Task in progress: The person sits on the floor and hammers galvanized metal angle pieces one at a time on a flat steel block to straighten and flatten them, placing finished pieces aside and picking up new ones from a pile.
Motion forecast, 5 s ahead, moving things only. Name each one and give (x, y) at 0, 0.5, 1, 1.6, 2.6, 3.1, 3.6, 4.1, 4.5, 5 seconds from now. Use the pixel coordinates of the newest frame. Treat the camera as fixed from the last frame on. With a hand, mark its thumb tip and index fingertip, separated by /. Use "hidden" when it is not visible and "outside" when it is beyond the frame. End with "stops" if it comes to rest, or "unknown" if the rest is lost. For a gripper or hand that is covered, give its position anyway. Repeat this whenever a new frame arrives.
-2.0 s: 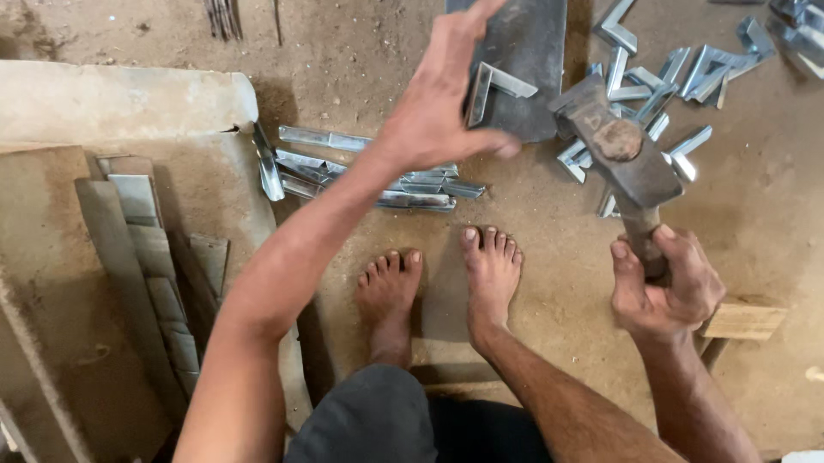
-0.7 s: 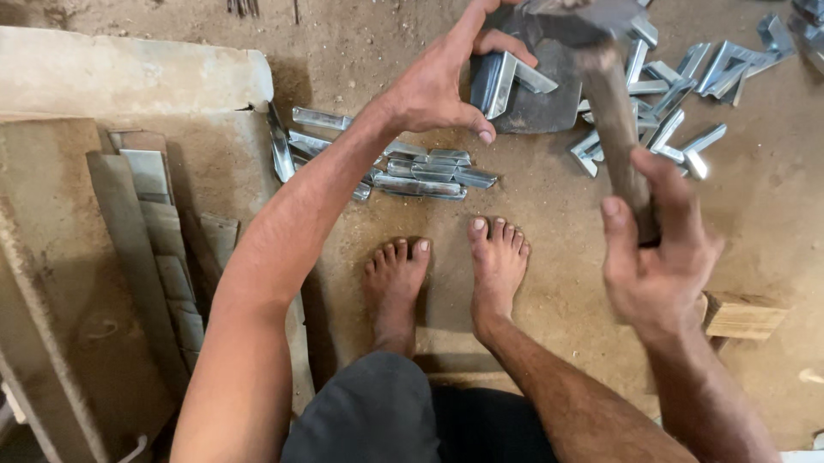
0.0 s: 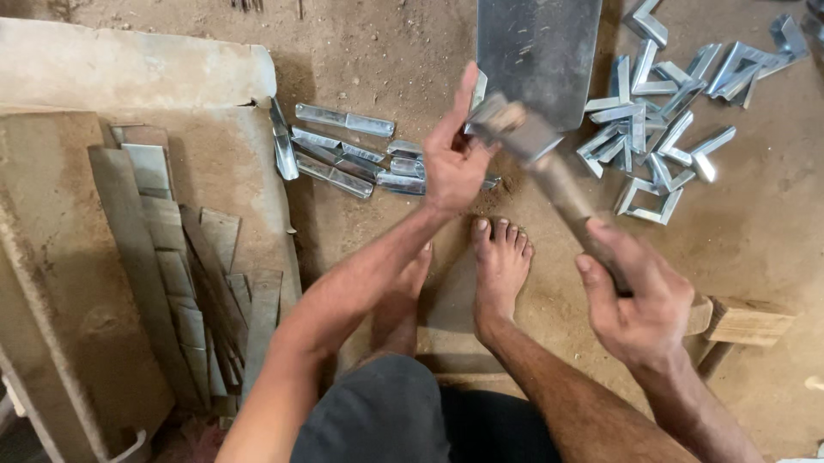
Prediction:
wooden-handled steel hammer: (556, 184) (593, 185) (533, 172) (521, 256) (514, 252) (519, 262) (524, 272) hidden hidden hidden
galvanized metal corner piece: (478, 98) (452, 150) (475, 108) (593, 145) hidden hidden hidden hidden hidden hidden
galvanized metal corner piece: hidden hidden hidden hidden hidden hidden (443, 200) (429, 205) (445, 158) (469, 204)
galvanized metal corner piece: (283, 141) (283, 141) (283, 141) (283, 141) (279, 126) (298, 143) (377, 121) (380, 129) (366, 137) (366, 137)
bent galvanized metal strip: (337, 144) (337, 144) (337, 144) (337, 144) (337, 144) (354, 184) (377, 144) (390, 134) (376, 117) (376, 117)
galvanized metal strip: (344, 121) (344, 121) (344, 121) (344, 121) (344, 121) (377, 170) (379, 182) stops
galvanized metal strip: (333, 176) (333, 176) (333, 176) (333, 176) (333, 176) (341, 183) (350, 190) (368, 219) (332, 224) (332, 224)
galvanized metal strip: (339, 159) (339, 159) (339, 159) (339, 159) (339, 159) (353, 203) (358, 191) (352, 193) stops
left hand: (485, 141)/(471, 77) (466, 166)/(455, 115) (495, 140)/(478, 72) (415, 127)/(389, 66) (299, 167)/(285, 133) (360, 185)/(334, 154) (386, 175)/(365, 149) (388, 149)/(373, 122) (403, 161)/(349, 116) (464, 172)/(480, 169)
right hand: (584, 251)/(601, 218) (606, 252)/(631, 223) (567, 235)/(571, 204) (542, 301)/(551, 283) (512, 265)/(510, 250) (453, 232)/(446, 183) (490, 210)/(494, 178) (437, 219)/(449, 189) (457, 194)/(467, 177) (478, 234)/(489, 219)

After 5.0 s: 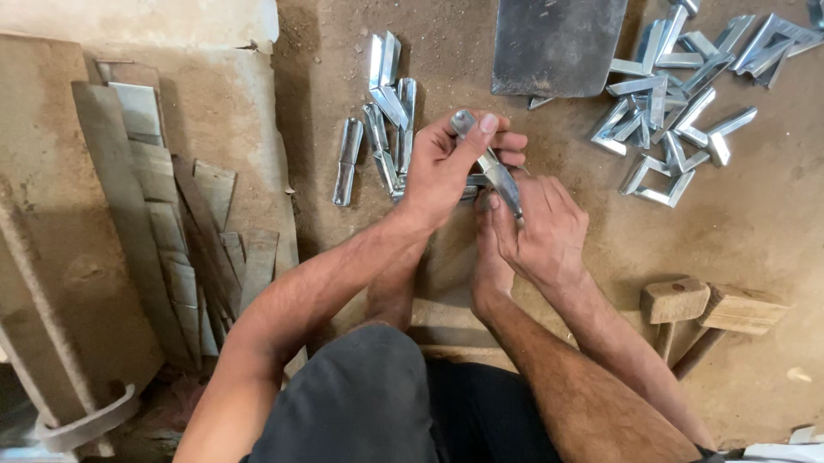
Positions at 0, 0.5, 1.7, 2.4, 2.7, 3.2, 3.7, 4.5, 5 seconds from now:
wooden-handled steel hammer: hidden hidden (561, 231) (551, 126) (551, 128) (553, 141) (579, 129) (662, 118) (672, 116)
galvanized metal corner piece: (489, 163) (516, 190) (504, 52) (509, 38) (509, 39) (510, 44) (507, 56) outside (547, 100)
left hand: (486, 128)/(502, 127) (535, 179)/(530, 169) (497, 83)/(478, 4) (510, 107)/(503, 7) (504, 101)/(504, 10) (507, 103)/(506, 5) (505, 101)/(509, 2) (576, 55)/outside (553, 138)/(565, 73)
right hand: (495, 196)/(509, 181) (503, 198)/(512, 204) (570, 278)/(582, 267) (570, 199)/(589, 167) (572, 200)/(591, 172) (578, 203)/(596, 180) (593, 194)/(610, 171) (647, 209)/(692, 166) (679, 217)/(716, 163)

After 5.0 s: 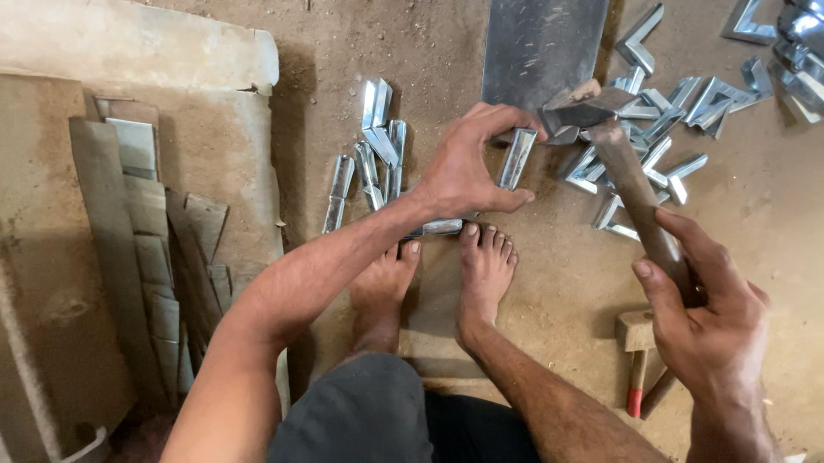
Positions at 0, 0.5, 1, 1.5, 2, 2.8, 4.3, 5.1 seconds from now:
wooden-handled steel hammer: (627, 177) (626, 172) (652, 172) (622, 163) (597, 138) (570, 170) (596, 125) (603, 161)
galvanized metal corner piece: (518, 158) (489, 104) (552, 94) (525, 81) (522, 91) (516, 89) (526, 93) (479, 139)
left hand: (524, 191)/(534, 135) (518, 125)/(514, 66) (540, 108)/(551, 64) (504, 155)/(521, 29) (508, 161)/(534, 23) (490, 160)/(535, 19) (503, 163)/(530, 30) (499, 175)/(493, 125)
right hand: (638, 266)/(667, 219) (631, 256)/(663, 213) (633, 256)/(675, 218) (619, 246)/(652, 219) (599, 207)/(630, 174) (580, 228)/(598, 208) (607, 209)/(628, 175) (607, 239)/(631, 212)

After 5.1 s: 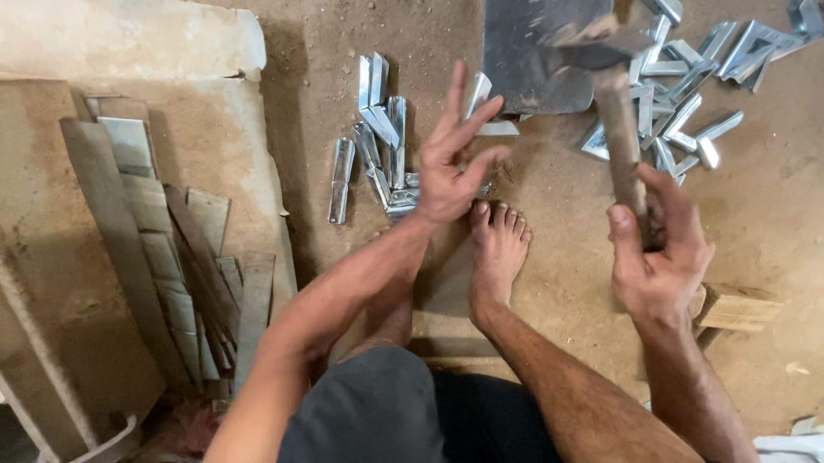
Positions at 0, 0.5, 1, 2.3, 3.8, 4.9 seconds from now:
wooden-handled steel hammer: (618, 129) (559, 142) (607, 163) (522, 239) hidden (560, 175)
galvanized metal corner piece: (479, 113) (480, 97) (462, 137) hidden hidden hidden
galvanized metal corner piece: (369, 109) (369, 109) (369, 109) (389, 86) (518, 207) (486, 83)
bent galvanized metal strip: (380, 86) (380, 86) (380, 86) (392, 79) (446, 95) (446, 95)
left hand: (503, 150)/(493, 97) (503, 122)/(477, 39) (475, 144)/(472, 97) (390, 106)/(374, 74) (488, 254)/(532, 164) (481, 113)/(477, 18)
right hand: (622, 214)/(649, 183) (579, 214)/(591, 193) (616, 237)/(641, 215) (535, 265)/(537, 251) (487, 235)/(486, 235) (568, 236)/(599, 203)

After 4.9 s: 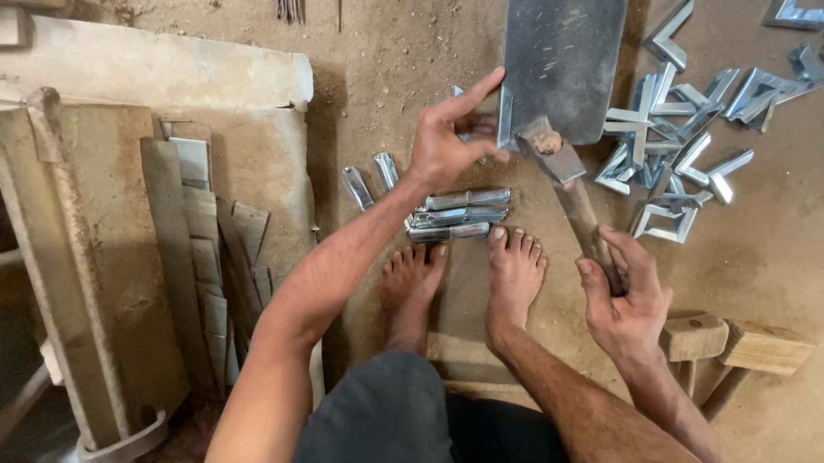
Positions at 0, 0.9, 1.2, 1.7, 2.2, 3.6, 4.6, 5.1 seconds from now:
wooden-handled steel hammer: (574, 206) (565, 185) (554, 191) (577, 174) (636, 195) (609, 126) (647, 184) (616, 168)
galvanized metal corner piece: (506, 122) (501, 126) (501, 112) (500, 131) (556, 64) (542, 88) (562, 82) (545, 81)
left hand: (501, 149)/(499, 70) (495, 151)/(505, 74) (497, 152)/(507, 77) (496, 158)/(502, 77) (548, 127)/(570, 11) (522, 161)/(549, 30) (578, 89)/(558, 18) (529, 157)/(532, 24)
right hand: (582, 263)/(611, 232) (577, 233)/(591, 209) (572, 234)/(585, 210) (588, 228)/(605, 197) (625, 256)/(662, 217) (614, 194)/(638, 155) (642, 231)/(678, 212) (621, 200)/(648, 186)

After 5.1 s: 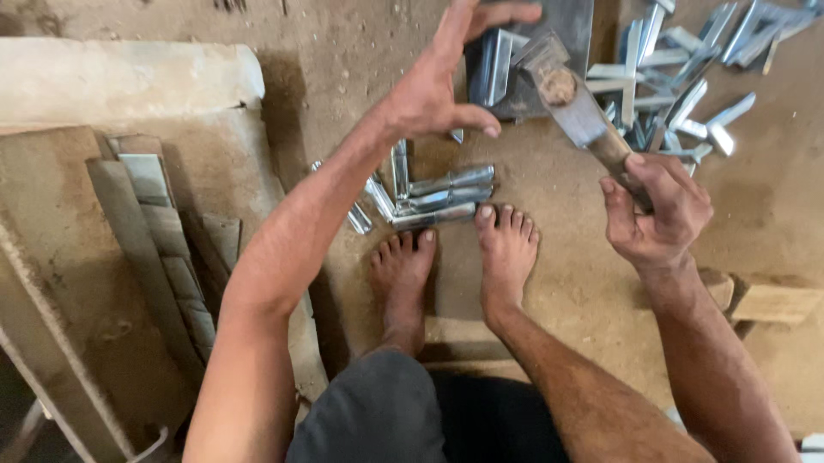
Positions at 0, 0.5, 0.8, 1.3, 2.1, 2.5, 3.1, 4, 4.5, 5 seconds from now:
wooden-handled steel hammer: (600, 139) (574, 80) (575, 80) (618, 121) (534, 147) (589, 171) (537, 191) (544, 257) hidden hidden
galvanized metal corner piece: (503, 54) (509, 55) (511, 54) (448, 107) (470, 103) (467, 113) (477, 100) (636, 130) hidden hidden
bent galvanized metal strip: (457, 134) (457, 134) (457, 134) (457, 134) (457, 134) (457, 134) (457, 134) (431, 114) (450, 155) (473, 181)
galvanized metal strip: (451, 180) (451, 180) (451, 180) (451, 180) (451, 180) (451, 180) (451, 180) (451, 180) (451, 180) (466, 191)
left hand: (502, 137)/outside (487, 136)/outside (488, 135)/outside (487, 160)/(461, 103) (487, 124)/(455, 49) (477, 153)/(459, 102) (494, 127)/(476, 55) (419, 111)/(426, 59) (439, 185)/(418, 139) (444, 208)/(449, 193)
right hand: (609, 173)/(635, 158) (597, 174)/(616, 123) (594, 176)/(606, 122) (621, 194)/(651, 149) (568, 209)/(567, 177) (608, 240)/(625, 203) (570, 246)/(586, 222) (558, 280)/(566, 265) (475, 215)/(484, 163) (488, 219)/(498, 164)

